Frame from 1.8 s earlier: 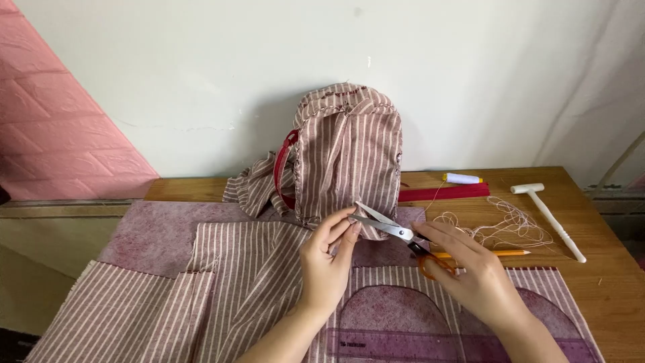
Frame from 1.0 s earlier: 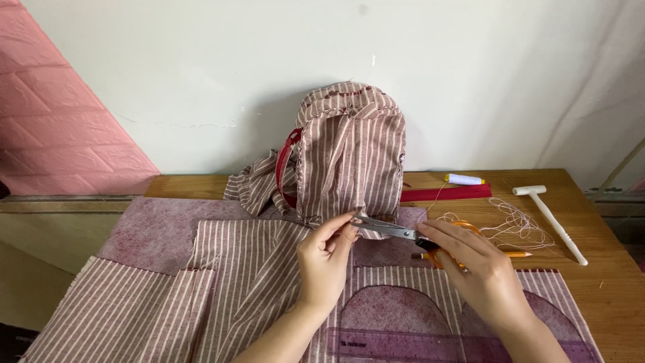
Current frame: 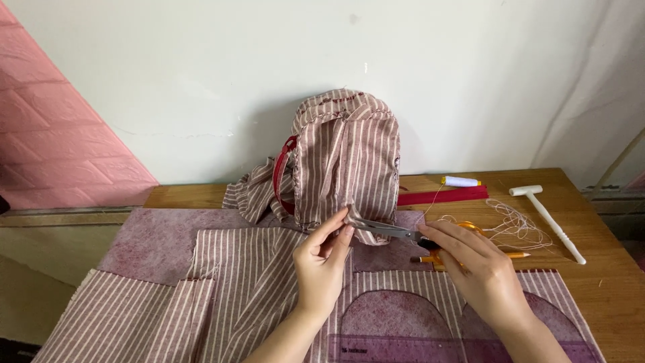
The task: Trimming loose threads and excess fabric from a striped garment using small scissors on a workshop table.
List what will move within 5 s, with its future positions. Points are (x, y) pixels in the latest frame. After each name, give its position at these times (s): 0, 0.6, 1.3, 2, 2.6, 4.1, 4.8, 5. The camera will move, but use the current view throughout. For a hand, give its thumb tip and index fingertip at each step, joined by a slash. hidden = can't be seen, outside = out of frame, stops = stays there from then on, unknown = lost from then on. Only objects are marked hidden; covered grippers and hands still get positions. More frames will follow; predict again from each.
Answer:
left hand: (352, 234)/(345, 211) (349, 229)/(347, 214) (350, 229)/(347, 213) (358, 236)/(350, 219) (364, 241)/(355, 214) stops

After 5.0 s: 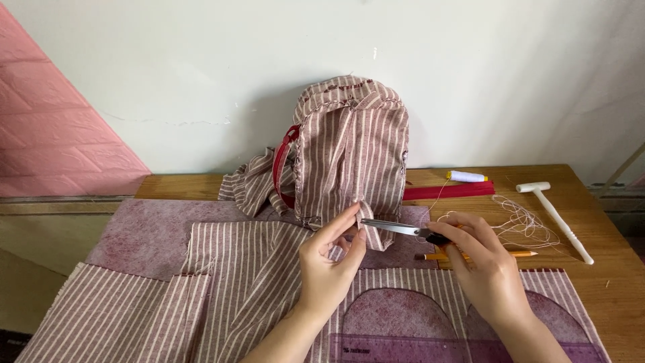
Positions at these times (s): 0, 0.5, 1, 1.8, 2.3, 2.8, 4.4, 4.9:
orange-handled scissors: (421, 233) (421, 233) (423, 233) (421, 231) (422, 232) (423, 231) (377, 229) (379, 235)
left hand: (366, 237)/(357, 209) (366, 237)/(357, 209) (365, 236)/(356, 208) (367, 237)/(357, 208) (366, 237)/(357, 207) (365, 235)/(355, 206) (350, 210)/(360, 246) (351, 215)/(361, 249)

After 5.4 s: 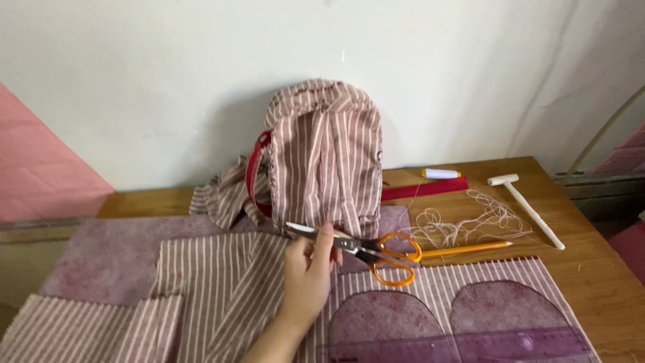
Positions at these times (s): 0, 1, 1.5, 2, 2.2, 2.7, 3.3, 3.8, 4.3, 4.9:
orange-handled scissors: (358, 247) (352, 240) (353, 236) (404, 247) (429, 236) (361, 240) (379, 244) (412, 230) (413, 228) (408, 235)
left hand: (330, 231)/(343, 265) (326, 229)/(333, 262) (323, 227)/(347, 245) (373, 264)/(391, 246) (410, 280)/(398, 234) (335, 241)/(349, 257) (358, 255)/(367, 255) (361, 247)/(346, 222) (336, 237)/(341, 224) (357, 245)/(349, 217)
right hand: (501, 157)/(481, 143) (358, 317)/(355, 307) (357, 323)/(337, 302) (431, 243)/(398, 263) (449, 219)/(447, 250) (409, 250)/(427, 218) (403, 263)/(417, 220) (408, 258)/(417, 220) (399, 256)/(412, 218) (431, 253)/(416, 223)

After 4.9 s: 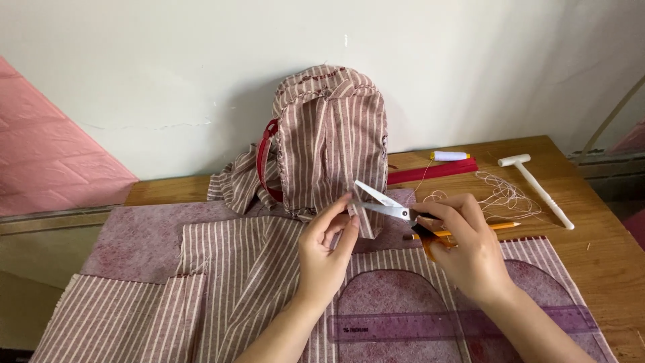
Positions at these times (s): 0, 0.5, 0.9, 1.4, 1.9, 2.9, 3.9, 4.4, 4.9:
left hand: (359, 224)/(352, 197) (349, 218)/(343, 196) (347, 217)/(345, 199) (345, 216)/(341, 195) (354, 223)/(338, 192) (344, 218)/(340, 199) (346, 219)/(343, 200) (344, 218)/(332, 190) (346, 219)/(342, 205)
right hand: (433, 234)/(418, 204) (425, 231)/(417, 205) (406, 248)/(413, 210) (429, 234)/(412, 196) (422, 240)/(417, 189) (433, 218)/(408, 200) (437, 216)/(413, 200) (437, 215)/(417, 198) (437, 215)/(419, 199)

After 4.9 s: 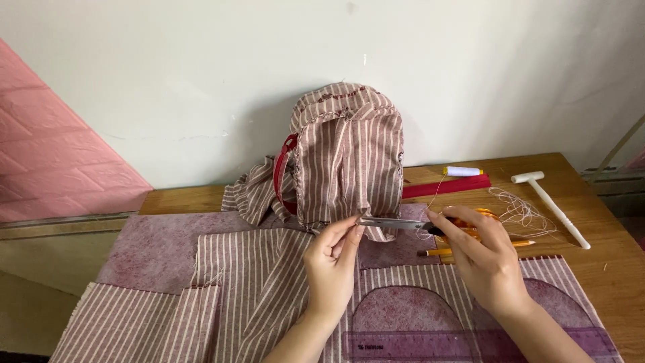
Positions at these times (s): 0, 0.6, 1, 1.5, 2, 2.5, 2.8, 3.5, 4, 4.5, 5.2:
orange-handled scissors: (423, 226) (423, 226) (423, 224) (423, 225) (422, 226) (410, 258) (405, 268) (410, 270) (414, 266) (422, 234) (427, 225)
left hand: (361, 233)/(358, 219) (363, 235)/(358, 220) (364, 235)/(360, 220) (365, 235)/(361, 220) (363, 234)/(357, 216) (353, 226)/(345, 209) (347, 225)/(347, 213) (349, 225)/(345, 208) (353, 226)/(349, 210) (368, 234)/(359, 212) (372, 236)/(364, 213)
right hand: (453, 232)/(436, 216) (455, 231)/(435, 215) (462, 230)/(436, 214) (468, 231)/(436, 214) (454, 231)/(435, 215) (434, 269)/(414, 243) (431, 283)/(409, 258) (434, 278)/(408, 258) (439, 278)/(412, 250) (433, 260)/(428, 227) (450, 235)/(442, 213)

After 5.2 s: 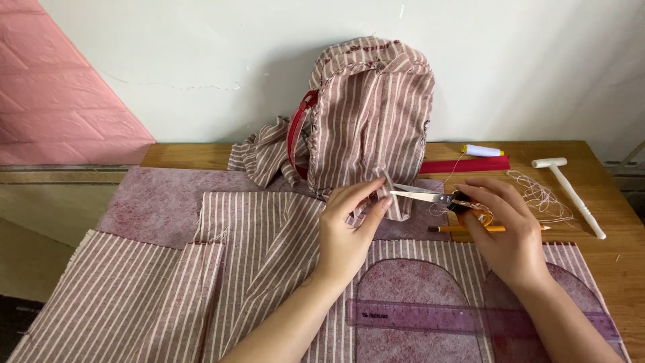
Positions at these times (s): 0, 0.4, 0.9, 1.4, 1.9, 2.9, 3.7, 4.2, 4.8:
right hand: (466, 211)/(462, 187) (474, 208)/(463, 188) (478, 205)/(466, 186) stops

